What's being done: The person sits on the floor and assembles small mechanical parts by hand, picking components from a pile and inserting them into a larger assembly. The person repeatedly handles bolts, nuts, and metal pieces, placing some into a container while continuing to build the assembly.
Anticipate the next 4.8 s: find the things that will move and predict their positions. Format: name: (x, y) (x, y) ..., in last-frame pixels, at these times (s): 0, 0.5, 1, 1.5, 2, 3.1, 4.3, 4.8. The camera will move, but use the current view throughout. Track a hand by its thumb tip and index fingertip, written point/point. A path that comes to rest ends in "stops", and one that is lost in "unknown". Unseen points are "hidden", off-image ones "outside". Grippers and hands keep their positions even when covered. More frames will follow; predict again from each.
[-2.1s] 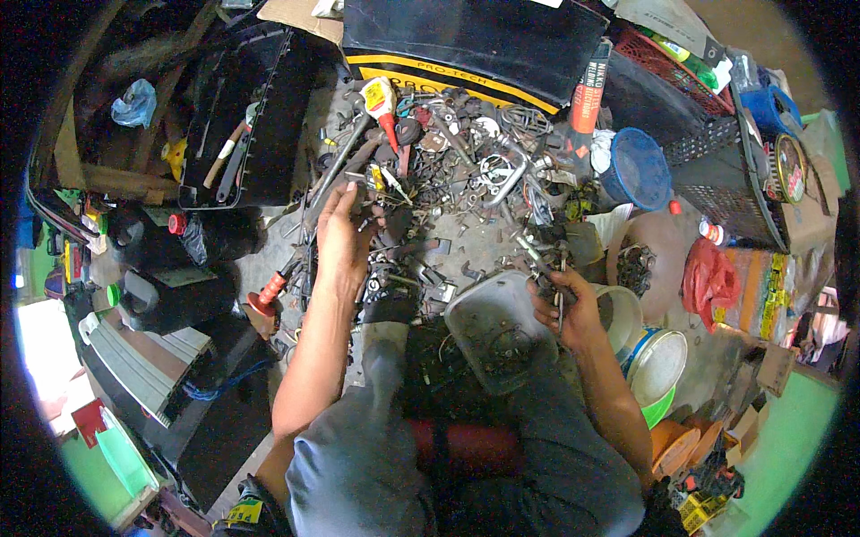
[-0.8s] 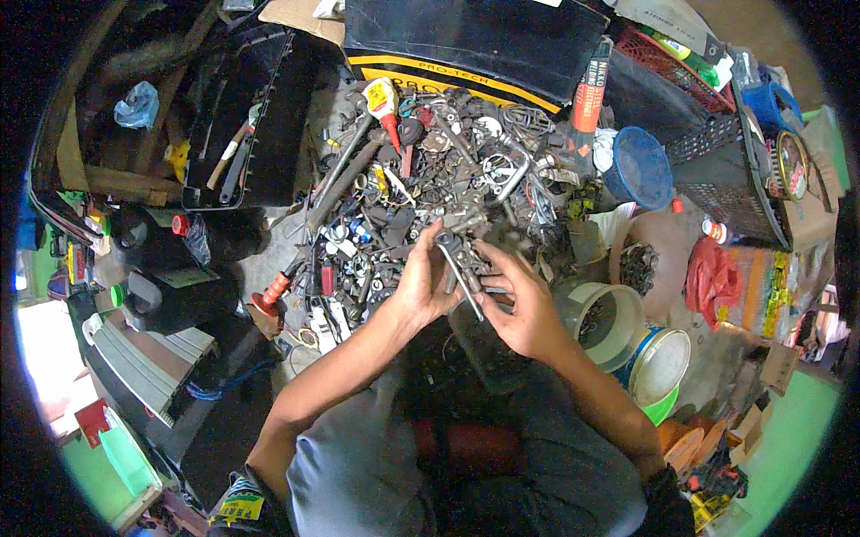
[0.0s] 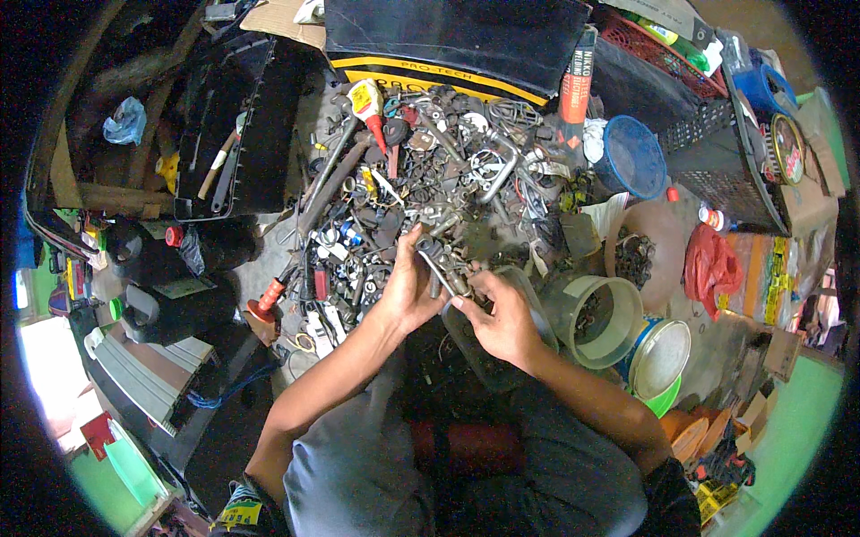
bunch of bolts and metal parts: (441, 264) (439, 264) (428, 263) (346, 247) (465, 282) outside (569, 530) (580, 499)
L-shaped hex key: (435, 273) (443, 291) (433, 285) (348, 265) (457, 315) outside outside (503, 519)
short metal plug: (458, 283) (455, 290) (448, 287) (522, 291) (675, 340) hidden hidden hidden
left hand: (414, 223)/(460, 229) (408, 223)/(456, 234) (399, 219)/(447, 226) (306, 216)/(348, 211) (454, 240)/(485, 255) unknown
right hand: (456, 301)/(465, 286) (460, 296)/(450, 304) (458, 297)/(454, 280) (525, 308)/(529, 290) (669, 340)/(678, 335) unknown

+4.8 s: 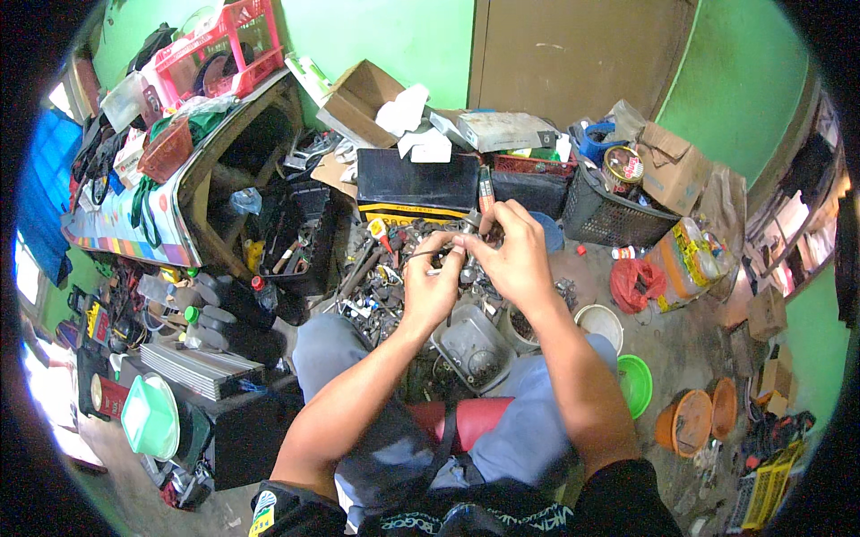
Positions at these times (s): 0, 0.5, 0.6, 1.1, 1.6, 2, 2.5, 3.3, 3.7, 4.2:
bunch of bolts and metal parts: (460, 252) (461, 244) (458, 242) (456, 245) (508, 256) (509, 259) (501, 255) (493, 255) (520, 268) (515, 276)
L-shaped hex key: (452, 308) (456, 306) (457, 304) (459, 298) (494, 314) (495, 312) (490, 309) (488, 312) (501, 322) (499, 317)
left hand: (458, 250)/(459, 239) (455, 245)/(458, 237) (450, 241)/(458, 237) (441, 236)/(460, 240) (497, 252)/(510, 249) (501, 258)/(508, 248) (490, 253)/(500, 241) (488, 249)/(498, 243) (515, 269)/(522, 264) (511, 268)/(517, 260)
right hand: (469, 236)/(488, 232) (479, 227)/(485, 227) (484, 221)/(486, 222) (539, 277)/(537, 275) (548, 245)/(544, 245) (511, 252)/(525, 243) (517, 233)/(519, 235) (557, 284)/(562, 282) (554, 255)/(550, 255) (522, 256)/(537, 256)

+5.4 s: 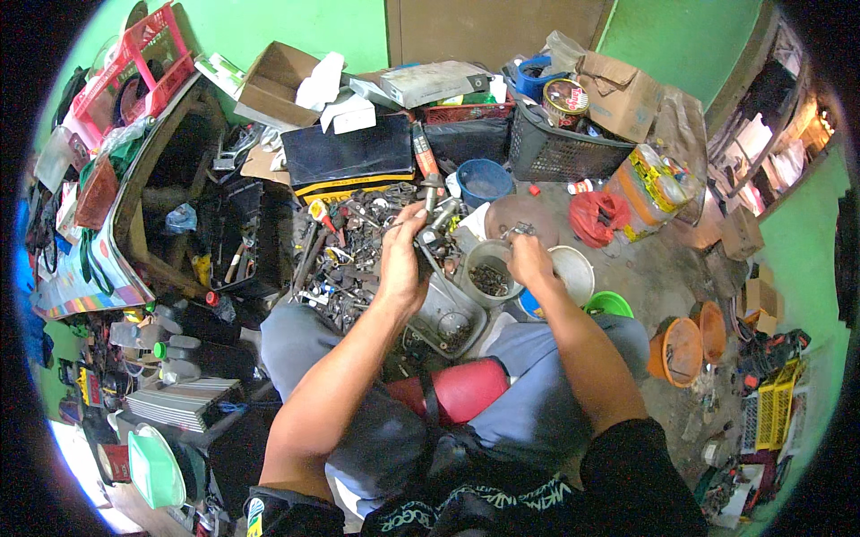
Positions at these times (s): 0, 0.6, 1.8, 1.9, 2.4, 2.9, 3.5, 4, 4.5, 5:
bunch of bolts and metal parts: (434, 222) (420, 219) (400, 207) (403, 208) (409, 211) (410, 217) (401, 217) (404, 212) (408, 207) (374, 206)
L-shaped hex key: (433, 262) (427, 243) (404, 252) (400, 245) (407, 247) (411, 239) (402, 241) (400, 237) (402, 235) (412, 234)
left hand: (416, 210)/(438, 202) (369, 206)/(419, 196) (383, 185)/(407, 185) (381, 188)/(413, 191) (388, 199)/(407, 199) (387, 196)/(414, 203) (387, 205)/(411, 209) (335, 209)/(400, 200) (341, 201)/(409, 194) (361, 191)/(383, 186)
right hand: (506, 251)/(509, 242) (444, 261)/(449, 265) (429, 254)/(423, 281) (423, 256)/(412, 280) (423, 263)/(421, 261) (423, 256)/(423, 262) (419, 250)/(429, 259) (420, 240)/(414, 273) (428, 234)/(418, 270) (434, 235)/(440, 276)

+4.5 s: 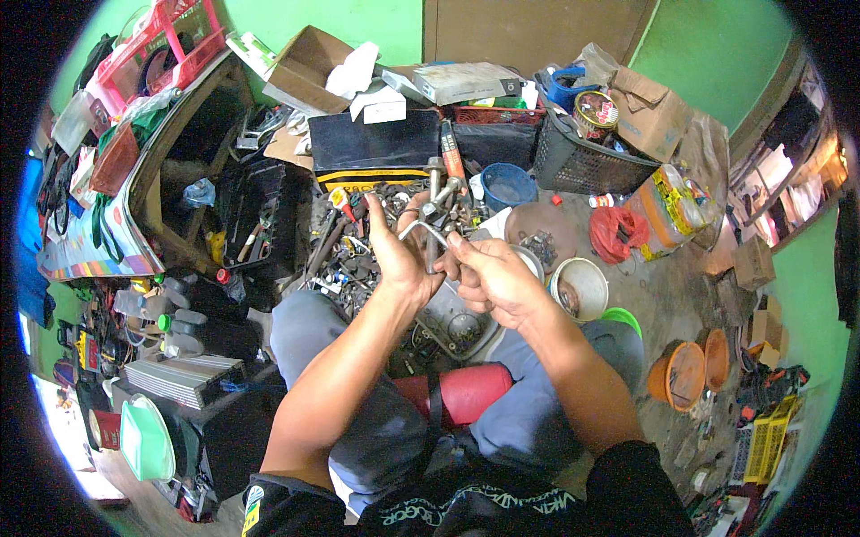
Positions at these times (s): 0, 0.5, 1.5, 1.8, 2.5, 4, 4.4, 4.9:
bunch of bolts and metal parts: (437, 204) (402, 199) (270, 248) (218, 291) (237, 300) (283, 234) (306, 206) (328, 193)
L-shaped hex key: (429, 231) (439, 232) (390, 227) (334, 239) (276, 253) hidden hidden hidden
small metal sleeve: hidden hidden hidden hidden hidden (309, 246) (340, 235) (366, 228)
left hand: (369, 191)/(438, 191) (391, 183)/(413, 180) (255, 240)/(261, 239) (210, 290)/(214, 289) (232, 302)/(236, 302) (266, 222)/(266, 227) (303, 203)/(296, 208) (317, 191)/(319, 197)
right hand: (455, 233)/(441, 268) (461, 235)/(463, 276) (415, 248)/(392, 237) (321, 266)/(312, 268) (278, 247)/(276, 250) (318, 288)/(312, 233) (337, 259)/(349, 227) (366, 242)/(371, 226)

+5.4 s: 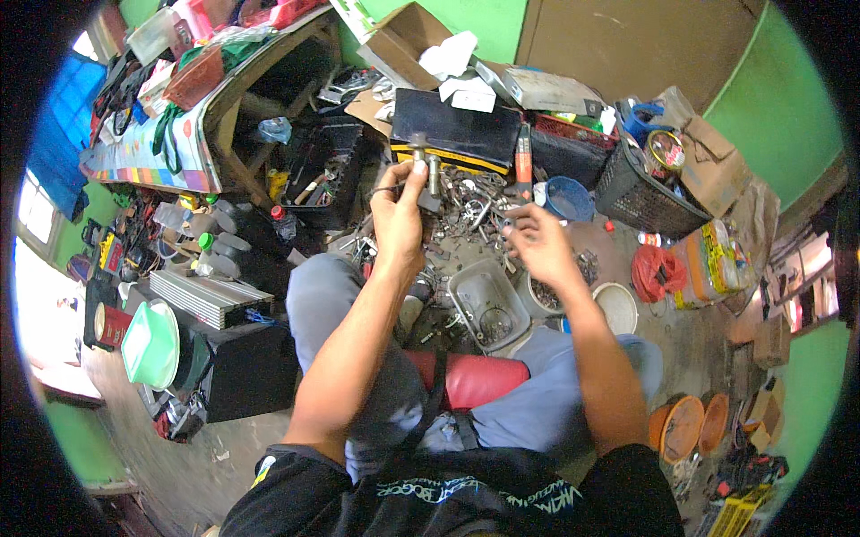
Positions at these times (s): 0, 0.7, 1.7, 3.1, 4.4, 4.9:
bunch of bolts and metal parts: (427, 177) (497, 249) (473, 223) (487, 212) (481, 213) (538, 231)
small metal sleeve: (511, 224) (519, 268) hidden hidden hidden hidden
silver bolt: hidden hidden (469, 213) (498, 227) (567, 193) (646, 257)
left hand: (424, 164)/(428, 171) (495, 240)/(494, 247) (461, 190)/(485, 188) (482, 193)/(486, 201) (477, 184)/(483, 195) (539, 206)/(544, 217)
right hand: (510, 233)/(513, 219) (520, 283)/(525, 275) (515, 201)/(506, 188) (512, 208)/(512, 206) (591, 189)/(589, 174) (657, 260)/(660, 258)

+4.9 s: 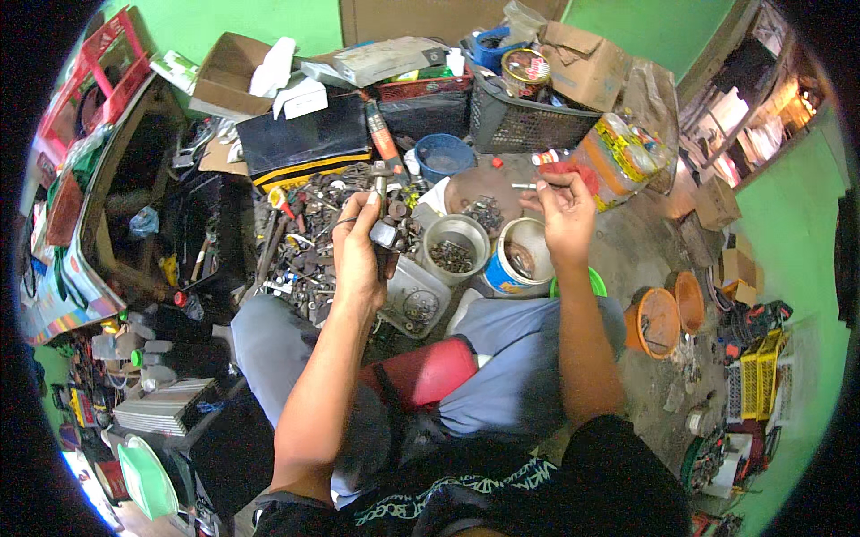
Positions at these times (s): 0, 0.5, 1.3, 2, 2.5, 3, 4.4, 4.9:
bunch of bolts and metal parts: (383, 219) (447, 217) (444, 217) (427, 214) (415, 212) (348, 224) (428, 226) (408, 228)
silver bolt: (525, 187) (532, 251) hidden hidden hidden hidden hidden hidden
left hand: (372, 193)/(384, 201) (442, 193)/(450, 200) (440, 193)/(448, 200) (423, 192)/(431, 194) (404, 188)/(415, 193) (326, 192)/(354, 185) (425, 209)/(445, 215) (398, 203)/(424, 206)
right hand: (540, 184)/(543, 180) (535, 248)/(536, 244) (528, 247)/(535, 248) (477, 236)/(474, 231) (428, 207)/(434, 194) (398, 198)/(391, 179) (520, 256)/(527, 248) (483, 213)/(481, 204)

